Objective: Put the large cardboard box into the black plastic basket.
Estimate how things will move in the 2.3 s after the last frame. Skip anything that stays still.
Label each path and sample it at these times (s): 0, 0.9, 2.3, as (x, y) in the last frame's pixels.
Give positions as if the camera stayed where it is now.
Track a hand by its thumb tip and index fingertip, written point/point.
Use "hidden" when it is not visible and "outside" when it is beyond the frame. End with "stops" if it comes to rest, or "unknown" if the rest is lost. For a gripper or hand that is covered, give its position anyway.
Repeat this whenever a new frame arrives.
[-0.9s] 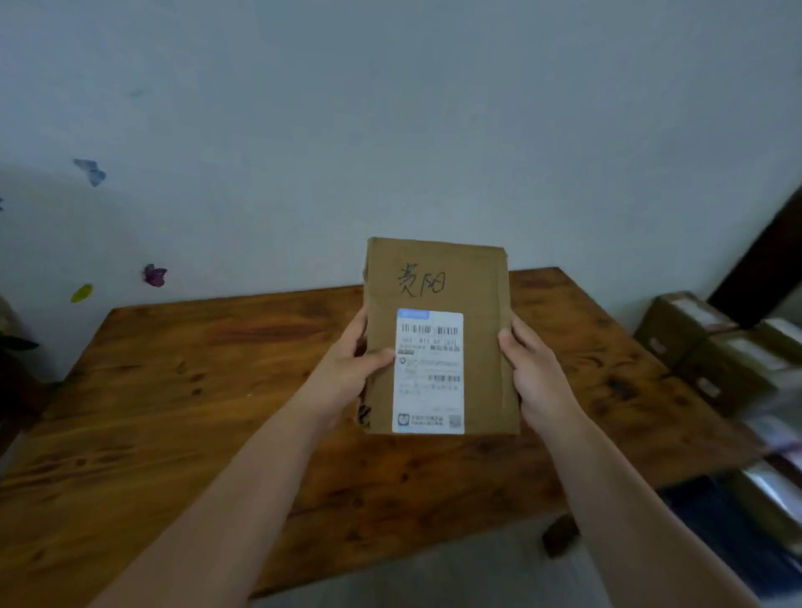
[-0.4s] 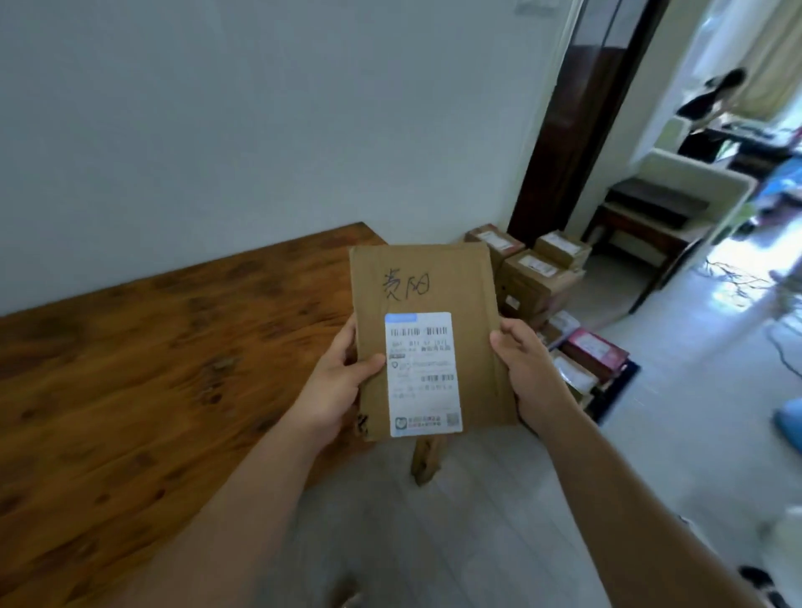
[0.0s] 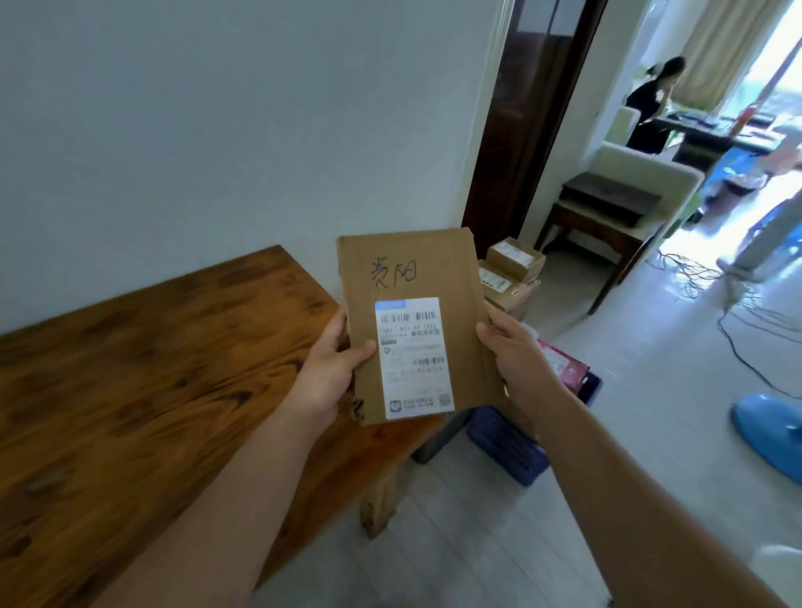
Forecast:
brown cardboard box with white shipping label and handwritten characters: (419, 326) (444, 225) (386, 309)
left hand: (374, 339)/(365, 295) (421, 234)/(421, 233) (374, 320)/(372, 317)
right hand: (478, 319)/(466, 295) (475, 225)/(462, 210) (411, 304)/(404, 299)

